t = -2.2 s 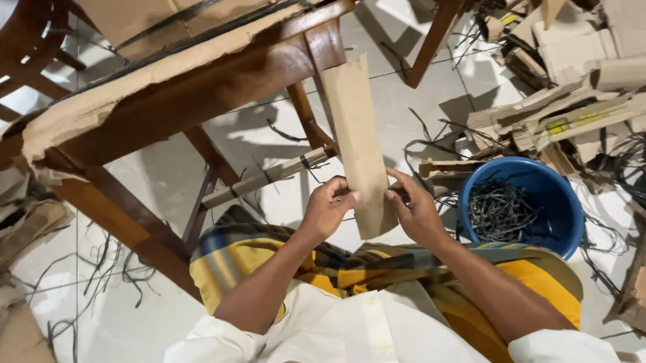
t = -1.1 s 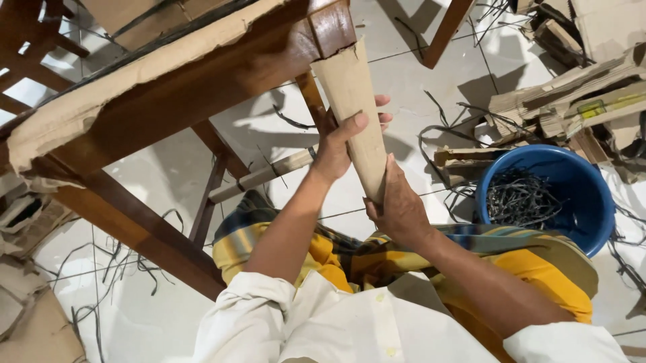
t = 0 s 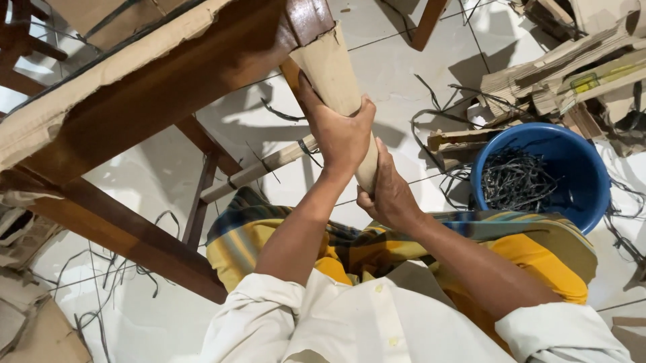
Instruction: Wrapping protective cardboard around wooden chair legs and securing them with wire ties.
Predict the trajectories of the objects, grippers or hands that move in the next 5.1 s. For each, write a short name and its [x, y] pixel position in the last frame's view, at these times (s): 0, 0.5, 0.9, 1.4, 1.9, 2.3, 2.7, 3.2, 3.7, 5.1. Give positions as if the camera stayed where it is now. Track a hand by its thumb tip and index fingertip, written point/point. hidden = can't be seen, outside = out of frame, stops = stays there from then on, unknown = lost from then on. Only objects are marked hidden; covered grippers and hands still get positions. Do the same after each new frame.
long brown cardboard strip: [343, 103] [332, 97] [343, 93] [362, 99] [351, 102] [345, 103] [342, 107] [355, 102] [363, 101] [377, 104]
long looped black tie: [429, 111] [429, 111] [429, 111] [429, 111] [429, 111] [429, 111] [437, 115] [515, 35] [448, 93] [448, 93]
left hand: [364, 101]/[300, 68] [361, 89]/[324, 62] [364, 88]/[345, 64] [357, 97]/[342, 72] [349, 107]/[330, 80] [347, 112]/[323, 87] [346, 118]/[323, 94] [359, 102]/[341, 73] [362, 90]/[339, 65] [372, 88]/[344, 59]
right hand: [363, 190]/[379, 140] [362, 193]/[376, 143] [366, 191]/[380, 140] [539, 137]/[537, 133] [550, 143]/[554, 148] [551, 95]/[544, 85] [509, 110]/[519, 119] [525, 31]/[510, 38] [602, 135]/[597, 133] outside

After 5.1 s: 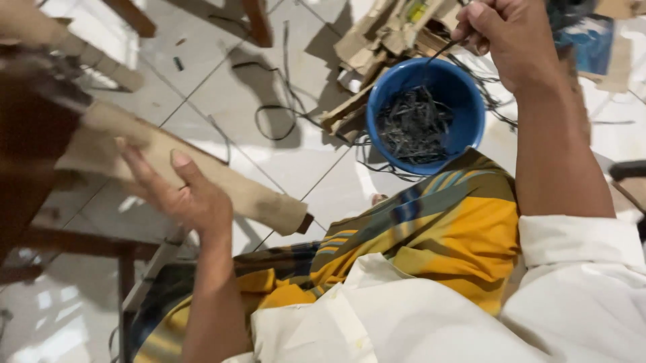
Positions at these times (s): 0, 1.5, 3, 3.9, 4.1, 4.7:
long brown cardboard strip: [182, 173] [212, 174] [187, 200] stops
short black tie strip: [444, 48] [186, 158] [135, 188] [136, 171] [132, 171] [123, 168]
left hand: [173, 156]/[123, 146] [141, 160]/[157, 154] [113, 188]/[123, 190] [131, 185]/[132, 182] [110, 181]/[133, 187] [115, 169]/[112, 169]
right hand: [473, 9]/[462, 21] [176, 126]/[187, 130] [134, 176]/[135, 179] [146, 177]/[148, 180] [141, 180]/[151, 160] [150, 179]/[141, 169]

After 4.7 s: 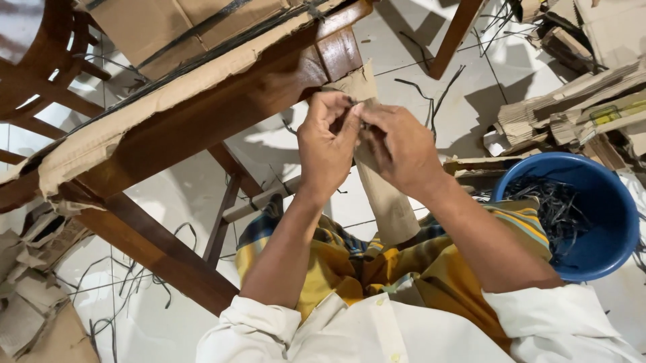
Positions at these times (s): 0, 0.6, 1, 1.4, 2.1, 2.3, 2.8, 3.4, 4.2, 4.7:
short black tie strip: [357, 111] [357, 126] [360, 123] [360, 116] [361, 113] [361, 115] [361, 108] stops
left hand: [357, 108]/[352, 107] [361, 132]/[353, 113] [360, 127]/[359, 120] [341, 121]/[341, 123] [342, 122]/[341, 130] [342, 124]/[340, 137] [339, 119]/[338, 127] [339, 113]/[339, 122] [334, 120]/[335, 128] [334, 120]/[332, 129]
right hand: [363, 128]/[365, 118] [370, 119]/[370, 127] [368, 118]/[371, 117] [385, 107]/[402, 110] [399, 81]/[399, 105] [396, 96]/[395, 113] [394, 74]/[394, 96] [397, 74]/[392, 99] [404, 83]/[404, 109] [405, 87]/[395, 105]

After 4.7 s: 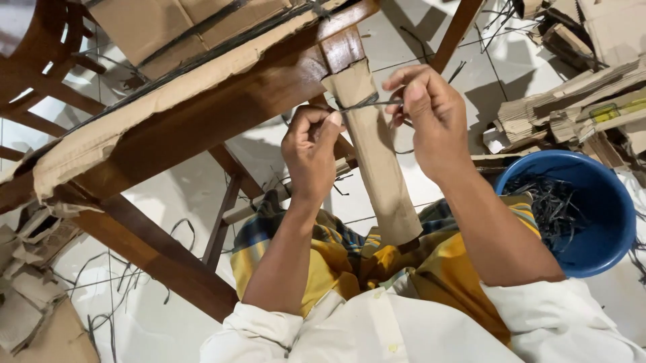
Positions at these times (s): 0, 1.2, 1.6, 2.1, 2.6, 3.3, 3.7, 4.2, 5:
short black tie strip: [363, 103] [375, 105] [371, 109] [364, 105] [361, 109] [362, 116] [361, 116] [360, 105] [362, 105]
left hand: [336, 116]/[334, 125] [368, 100]/[360, 101] [364, 118]/[369, 99] [361, 106]/[365, 104] [361, 108]/[366, 98] [362, 114]/[368, 106] [360, 112]/[372, 103] [359, 113]/[357, 92] [345, 101]/[346, 105]
right hand: [409, 83]/[398, 102] [402, 99]/[398, 120] [382, 113]/[384, 128] [372, 100]/[360, 88] [377, 100]/[364, 93] [373, 107]/[358, 95] [368, 112]/[358, 97] [369, 106]/[362, 98] [385, 96]/[375, 103]

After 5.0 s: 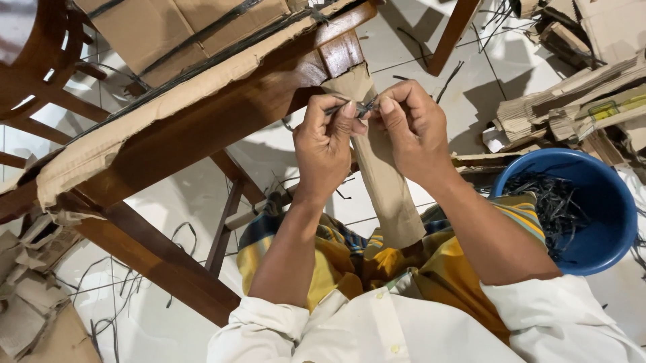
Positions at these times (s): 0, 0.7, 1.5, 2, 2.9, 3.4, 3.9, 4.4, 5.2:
left hand: [347, 105]/[348, 108] [353, 107]/[351, 108] [364, 107]/[366, 104] [364, 111]/[364, 108] [362, 130]/[336, 73] [353, 123]/[325, 79] [350, 117]/[322, 84] [357, 125]/[356, 117] [358, 120]/[351, 108]
right hand: [386, 100]/[377, 106] [382, 101]/[381, 109] [370, 108]/[368, 110] [375, 106]/[377, 113] [371, 112]/[363, 108] [366, 113]/[364, 109] [365, 109]/[363, 113] [370, 110]/[372, 119] [365, 110]/[371, 111]

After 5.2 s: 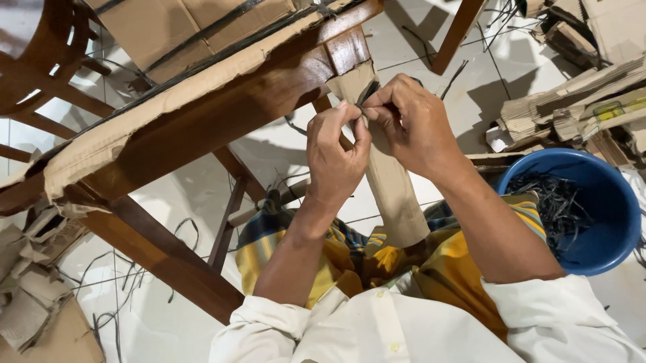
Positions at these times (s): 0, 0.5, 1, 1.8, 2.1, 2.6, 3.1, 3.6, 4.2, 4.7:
long brown cardboard strip: [382, 156] [382, 156] [382, 156] [375, 155] [372, 139] [363, 130] [380, 144] [392, 140] [381, 145] [390, 150]
thin black tie strip: hidden hidden hidden hidden hidden hidden hidden [520, 215] [582, 185] [616, 201]
left hand: [360, 117]/[352, 106] [352, 123]/[350, 115] [350, 125]/[341, 112] [367, 155]/[350, 129] [404, 163]/[366, 138] [394, 152]/[352, 134] [401, 155]/[365, 135] [401, 158]/[382, 145] [406, 161]/[353, 140] [408, 170]/[377, 152]
right hand: [367, 107]/[373, 108] [376, 97]/[385, 105] [384, 91]/[390, 101] [378, 190]/[397, 150] [378, 210]/[407, 170] [377, 215]/[396, 180] [429, 200]/[424, 189] [513, 215]/[520, 209] [594, 168]/[606, 155] outside

